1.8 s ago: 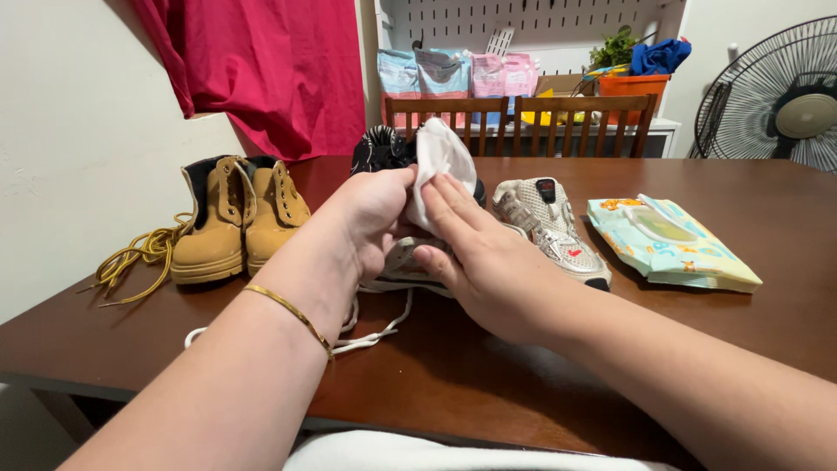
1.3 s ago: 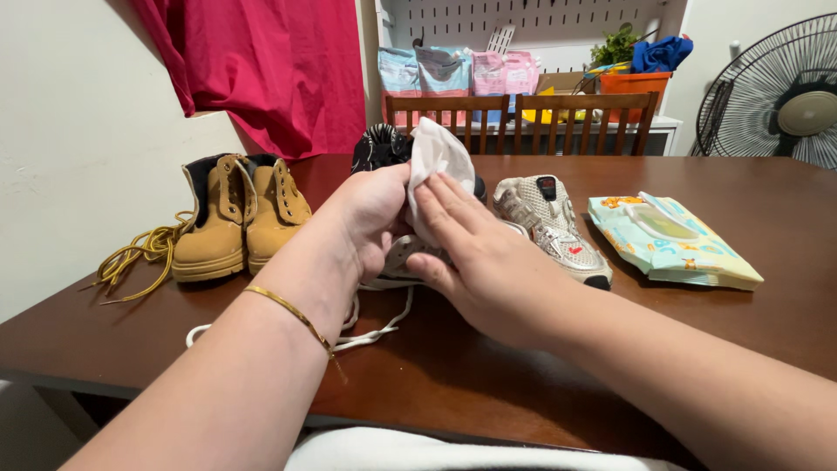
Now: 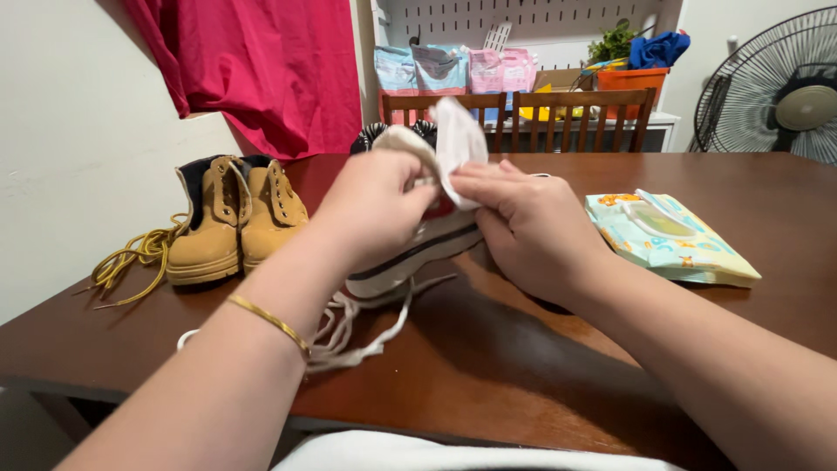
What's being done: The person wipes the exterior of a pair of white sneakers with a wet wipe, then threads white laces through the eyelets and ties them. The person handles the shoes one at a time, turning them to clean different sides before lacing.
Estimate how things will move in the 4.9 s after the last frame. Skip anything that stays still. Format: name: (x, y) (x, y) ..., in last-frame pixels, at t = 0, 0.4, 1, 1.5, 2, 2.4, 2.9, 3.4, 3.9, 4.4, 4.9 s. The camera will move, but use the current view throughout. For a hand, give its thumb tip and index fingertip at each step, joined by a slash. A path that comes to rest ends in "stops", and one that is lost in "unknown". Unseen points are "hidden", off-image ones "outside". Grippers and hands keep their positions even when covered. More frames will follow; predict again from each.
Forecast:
white sneaker with red swoosh: (421, 235) (437, 234) (439, 249) (459, 258) (466, 266) (469, 267) (446, 266) (442, 268) (448, 256) (442, 263) (426, 227)
white wet wipe: (459, 147) (452, 139) (411, 189) (456, 190) (475, 200) (480, 185) (450, 205) (425, 232) (444, 198) (432, 221) (401, 277)
left hand: (433, 189)/(436, 188) (453, 163)/(466, 166) (429, 180)/(448, 184) (434, 200)/(456, 205) (456, 213)/(472, 213) (458, 214)/(470, 209) (432, 217)/(453, 213) (411, 201)/(450, 211) (414, 196)/(441, 210) (410, 202)/(443, 209) (387, 197)/(424, 210)
right hand: (479, 205)/(446, 178) (480, 197)/(454, 161) (446, 250)/(418, 239) (488, 219)/(471, 206) (481, 222)/(491, 201) (484, 212)/(467, 189) (462, 237)/(440, 226) (453, 260)/(437, 249) (473, 207)/(459, 207) (461, 253)/(433, 241) (437, 306)/(418, 320)

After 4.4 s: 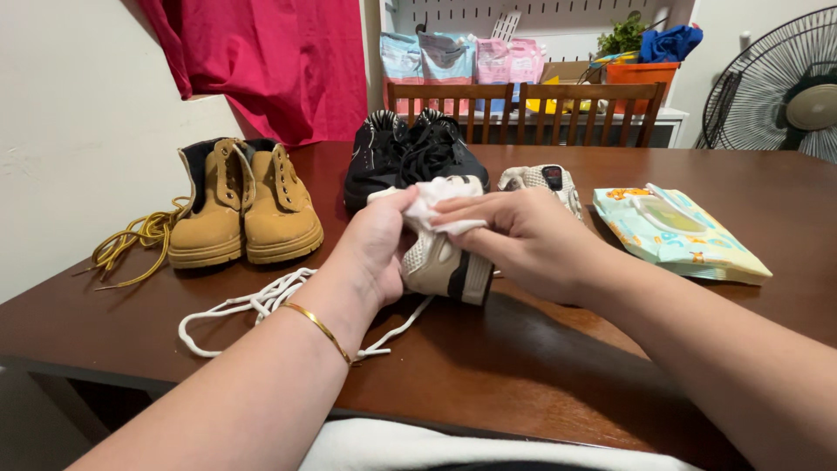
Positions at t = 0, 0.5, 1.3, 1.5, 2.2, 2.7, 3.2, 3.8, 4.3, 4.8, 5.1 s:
white sneaker with red swoosh: (445, 249) (430, 213) (447, 241) (429, 227) (413, 81) (441, 68) (450, 138) (499, 212) (452, 209) (432, 207) (431, 228)
white wet wipe: (438, 204) (405, 260) (444, 187) (431, 177) (465, 82) (502, 37) (504, 119) (582, 68) (473, 133) (456, 148) (439, 160)
left hand: (415, 186)/(447, 195) (391, 180)/(428, 195) (437, 215)/(452, 225) (417, 186)/(437, 182) (383, 55)/(408, 45) (406, 14)/(433, 23) (479, 115)/(481, 104) (486, 237)/(511, 184) (447, 199)/(452, 157) (432, 177)/(431, 151) (446, 180)/(438, 164)
right hand: (467, 237)/(438, 226) (441, 289)/(421, 304) (465, 216)/(444, 201) (456, 218)/(429, 194) (468, 188)/(446, 127) (486, 170)/(489, 76) (507, 141)/(487, 97) (610, 6)/(577, 13) (480, 138)/(473, 126) (453, 179)/(435, 133) (445, 194)/(425, 147)

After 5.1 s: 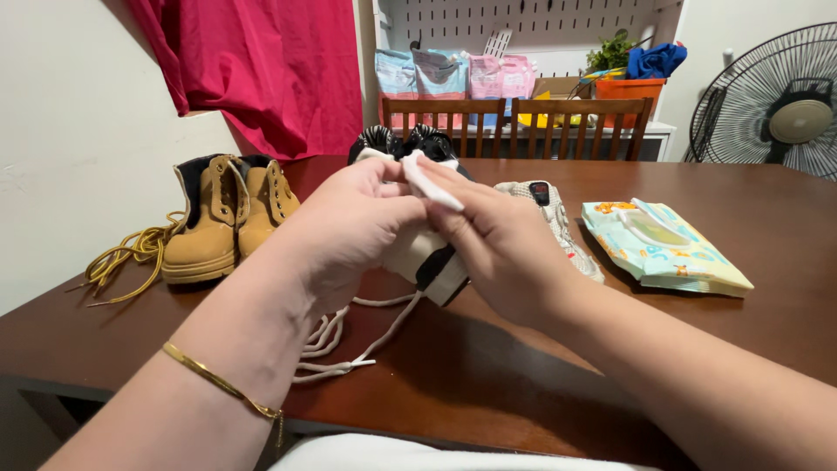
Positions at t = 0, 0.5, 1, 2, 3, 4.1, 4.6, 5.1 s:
white sneaker with red swoosh: (425, 246) (444, 227) (391, 219) (443, 267) (429, 272) (444, 279) (420, 280) (420, 285)
white wet wipe: (432, 179) (454, 164) (415, 168) (502, 128) (413, 206) (434, 198) (408, 236) (405, 266)
left hand: (439, 199)/(431, 183) (455, 213)/(469, 178) (386, 166)/(405, 160) (442, 190)/(449, 236) (387, 182)/(415, 204) (412, 203)/(438, 229) (381, 202)/(407, 223) (380, 202)/(406, 223)
right hand: (438, 213)/(418, 166) (461, 186)/(432, 178) (432, 231)/(402, 181) (504, 146)/(483, 154) (429, 238)/(406, 221) (450, 215)/(437, 217) (440, 242)/(429, 254) (447, 251)/(419, 265)

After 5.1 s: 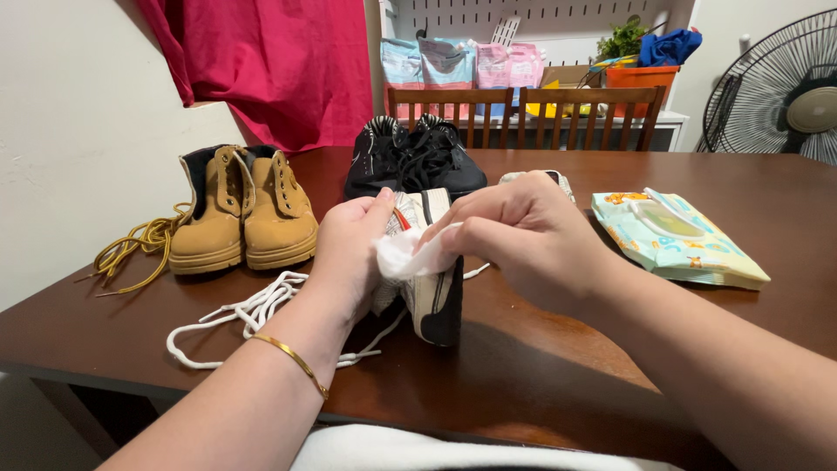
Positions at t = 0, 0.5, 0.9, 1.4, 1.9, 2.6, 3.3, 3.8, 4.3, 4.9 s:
white sneaker with red swoosh: (426, 275) (430, 268) (446, 265) (450, 270) (442, 272) (450, 269) (441, 272) (451, 270) stops
white wet wipe: (412, 254) (456, 204) (443, 176) (436, 192) (431, 214) (435, 197) (429, 218) (456, 167) (437, 206) (454, 194)
left hand: (386, 191)/(412, 213) (391, 189)/(415, 209) (412, 190)/(438, 213) (417, 193)/(441, 218) (404, 197)/(426, 221) (412, 196)/(436, 217) (410, 202)/(429, 220) (420, 192)/(438, 218) (422, 206)/(444, 221) (421, 201)/(443, 222)
right hand: (454, 240)/(427, 253) (514, 162)/(489, 184) (462, 206)/(438, 207) (455, 227)/(427, 211) (458, 226)/(447, 234) (468, 219)/(438, 206) (478, 205)/(459, 220) (484, 189)/(465, 187) (468, 224)/(452, 222) (488, 199)/(471, 194)

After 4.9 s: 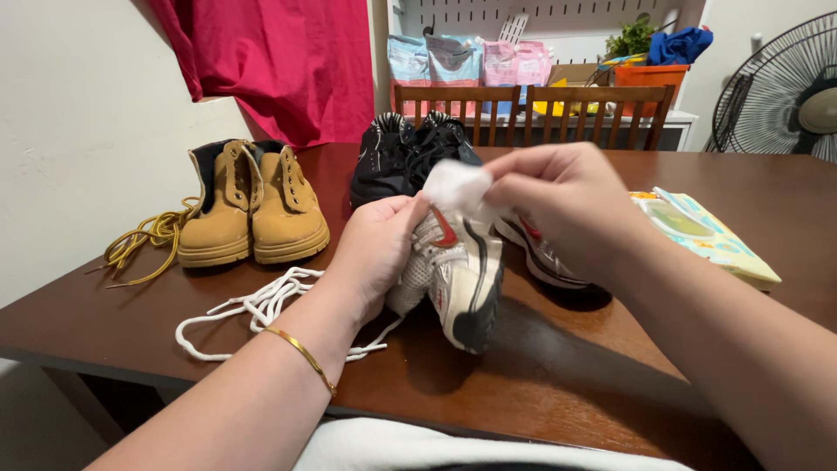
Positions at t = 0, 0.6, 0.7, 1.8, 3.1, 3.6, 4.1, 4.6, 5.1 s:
white sneaker with red swoosh: (455, 264) (468, 270) (469, 270) (451, 272) (444, 263) (444, 242) (435, 227) (461, 260) (495, 195)
white wet wipe: (458, 187) (450, 178) (451, 178) (437, 203) (425, 207) (547, 185) (567, 230) (546, 266) (569, 244)
left hand: (424, 194)/(446, 216) (441, 201)/(466, 212) (441, 200)/(467, 211) (429, 208)/(445, 220) (415, 205)/(425, 221) (408, 175)/(420, 198) (464, 159)/(443, 151) (506, 163)/(529, 94) (412, 232)/(408, 236)
right hand: (491, 192)/(474, 187) (472, 206)/(447, 193) (472, 206)/(447, 190) (473, 222)/(459, 217) (462, 217)/(440, 214) (566, 130)/(547, 131) (516, 187)/(524, 158) (481, 224)/(477, 166) (524, 152)/(538, 153)

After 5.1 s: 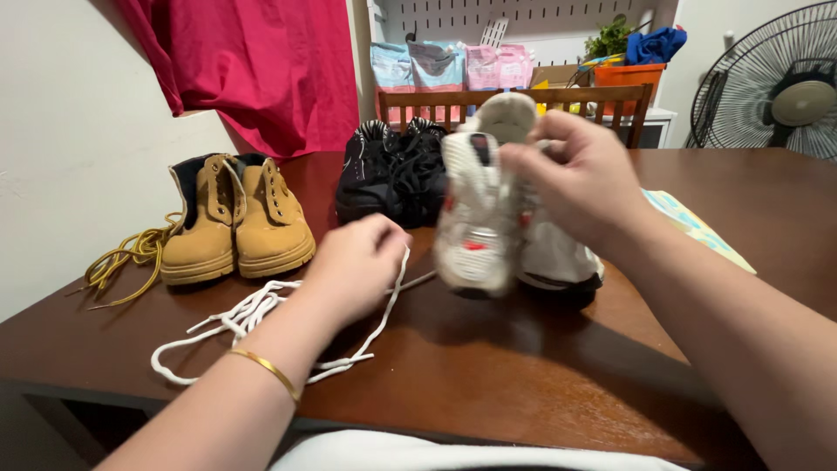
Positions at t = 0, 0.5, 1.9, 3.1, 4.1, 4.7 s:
white sneaker with red swoosh: (481, 203) (474, 249) (457, 269) (452, 277) (455, 285) (453, 285)
white wet wipe: (556, 249) (555, 277) (557, 256) (540, 291) (581, 239) (584, 187)
white shoelaces: (262, 318) (242, 326) (229, 327) stops
left hand: (402, 242)/(398, 246) (368, 267)/(376, 262) (460, 224)/(462, 206) (444, 203)/(453, 194) (459, 218)/(454, 215) (524, 199)/(502, 195)
right hand: (508, 159)/(523, 160) (489, 178)/(494, 191) (507, 216)/(531, 174) (454, 218)/(450, 199) (552, 180)/(532, 172) (614, 148)/(610, 133)

